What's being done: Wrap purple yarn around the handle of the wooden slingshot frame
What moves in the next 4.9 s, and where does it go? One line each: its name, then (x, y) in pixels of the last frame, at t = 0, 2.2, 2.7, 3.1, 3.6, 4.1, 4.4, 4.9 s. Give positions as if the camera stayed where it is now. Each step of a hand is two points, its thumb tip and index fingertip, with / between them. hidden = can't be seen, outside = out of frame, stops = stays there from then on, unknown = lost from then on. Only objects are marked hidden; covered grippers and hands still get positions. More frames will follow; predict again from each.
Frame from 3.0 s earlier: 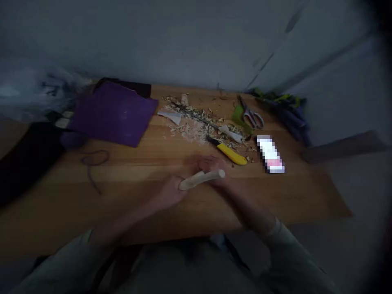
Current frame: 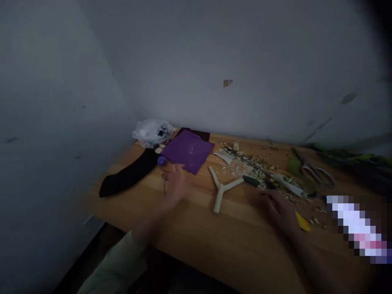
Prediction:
ball of purple yarn: (162, 161) (301, 166) (336, 193) (362, 209) (328, 203) (315, 184) (312, 190) (307, 202)
hacksaw blade with white wrapped grip: (269, 174) (269, 174) (269, 174) (295, 174) (282, 170) (271, 159) (249, 159) (220, 159)
left hand: (192, 173)/(188, 167) (309, 173)/(307, 169) (346, 198)/(346, 192) (296, 177)/(296, 173) (269, 168)/(270, 165) (259, 160)/(258, 157) (244, 161)/(243, 158) (224, 161)/(221, 162)
right hand: (265, 198)/(260, 194) outside (324, 198)/(338, 188) (341, 199)/(355, 197) (316, 199)/(324, 197) (303, 180)/(307, 168) (287, 179)/(278, 175) (244, 174)/(237, 171)

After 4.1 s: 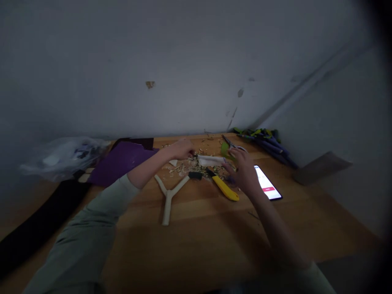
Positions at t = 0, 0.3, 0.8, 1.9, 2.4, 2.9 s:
ball of purple yarn: (232, 167) (233, 171) (235, 180) stops
hacksaw blade with white wrapped grip: (197, 157) (183, 162) (158, 171) (145, 131) (126, 139) (109, 153)
left hand: (196, 158)/(196, 155) (184, 163)/(183, 160) (163, 169)/(161, 172) (158, 178)/(159, 183) (124, 175)/(123, 173) (102, 171)/(98, 169)
right hand: (225, 165)/(226, 154) (218, 168)/(212, 165) (184, 177)/(179, 175) (161, 182)/(160, 183) (184, 172)/(187, 174) (191, 174)/(189, 171)

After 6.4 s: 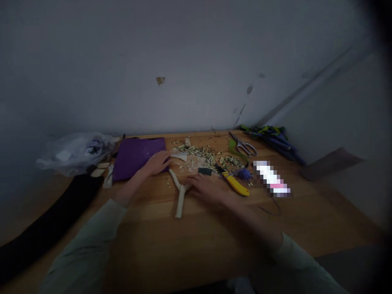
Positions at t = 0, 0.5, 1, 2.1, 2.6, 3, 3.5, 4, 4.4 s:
Y-shaped wooden slingshot frame: (182, 189) (197, 211) (220, 211) (216, 205) (212, 209) (211, 210) (203, 213) (198, 208) (197, 207)
green rubber band with pouch: (234, 147) (234, 147) (234, 147) (234, 147) (234, 147) (234, 147) (234, 147) (218, 143) (201, 139)
left hand: (171, 162)/(171, 157) (169, 167)/(170, 164) (196, 174)/(192, 165) (183, 145)/(181, 140) (192, 141)/(191, 138) (197, 136)/(197, 134) (206, 187)/(210, 170) (203, 237)/(206, 217) (170, 192)/(176, 189)
right hand: (189, 189)/(185, 183) (213, 207)/(203, 203) (240, 211)/(226, 204) (230, 201)/(218, 197) (227, 205)/(214, 199) (227, 206)/(212, 198) (215, 208)/(204, 203) unknown

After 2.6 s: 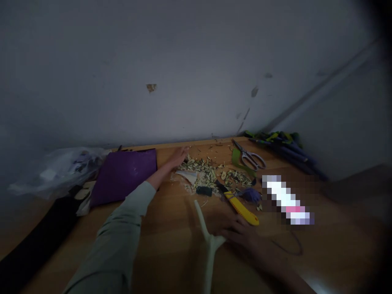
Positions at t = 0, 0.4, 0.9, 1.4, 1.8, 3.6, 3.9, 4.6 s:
Y-shaped wooden slingshot frame: (213, 243) (211, 244) (202, 247) (196, 241) stops
scissors with pale purple handles: (248, 157) (248, 157) (248, 157) (248, 157) (248, 157) (152, 183) (157, 184) (157, 184)
green rubber band with pouch: (238, 158) (238, 158) (238, 158) (219, 156) (200, 153) hidden hidden (118, 203)
left hand: (190, 152)/(189, 149) (196, 147)/(196, 144) (203, 222)/(208, 195) outside/(204, 260) (158, 226)/(167, 218) (129, 194)/(119, 180) (126, 167)/(120, 162) (196, 207)/(196, 201)
right hand: (231, 242)/(214, 232) (231, 242)/(212, 231) (216, 244)/(202, 237) unknown

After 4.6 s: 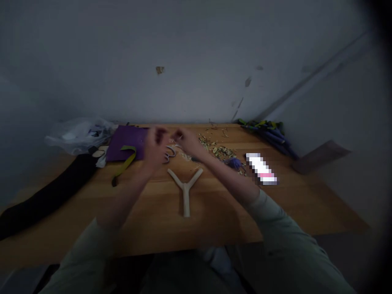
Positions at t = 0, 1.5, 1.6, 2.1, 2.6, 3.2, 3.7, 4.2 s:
yellow utility knife: hidden (207, 163) (201, 159) (189, 145) (168, 135) (170, 139) stops
left hand: (188, 141)/(189, 142) (168, 172)/(171, 174) (167, 173)/(169, 175) (165, 175)/(168, 177) (167, 176)/(169, 179) (164, 174)/(165, 176) (168, 175)/(168, 177) (177, 199)/(182, 195)
right hand: (178, 128)/(177, 133) (204, 157)/(202, 167) (201, 154)/(200, 163) (183, 143)/(182, 146) (164, 137)/(166, 136) (244, 186)/(243, 182) unknown

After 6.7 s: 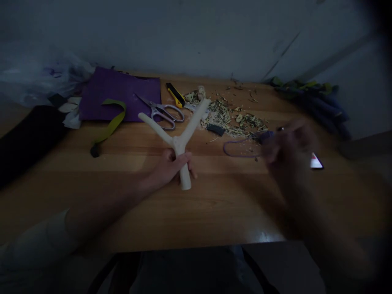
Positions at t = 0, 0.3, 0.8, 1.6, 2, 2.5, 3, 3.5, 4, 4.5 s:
Y-shaped wooden slingshot frame: (179, 145) (185, 146) (191, 148) (193, 145) (193, 146) (192, 148) (188, 149) (191, 151) (188, 149) (185, 140)
left hand: (193, 154)/(188, 167) (203, 163)/(195, 165) (203, 165)/(197, 166) (206, 174)/(202, 160) (206, 173)/(204, 166) (208, 181)/(205, 173) (206, 172)/(204, 173) (210, 185)/(208, 173) (208, 172)/(208, 171) (222, 149)/(220, 151)
right hand: (290, 134)/(257, 147) (202, 194)/(203, 188) (206, 184)/(210, 182) (205, 186)/(208, 185) (206, 185)/(208, 186) (206, 180)/(209, 180) (208, 177)/(211, 176) (208, 181)/(210, 182) (215, 172)/(214, 170) (221, 162)/(220, 166)

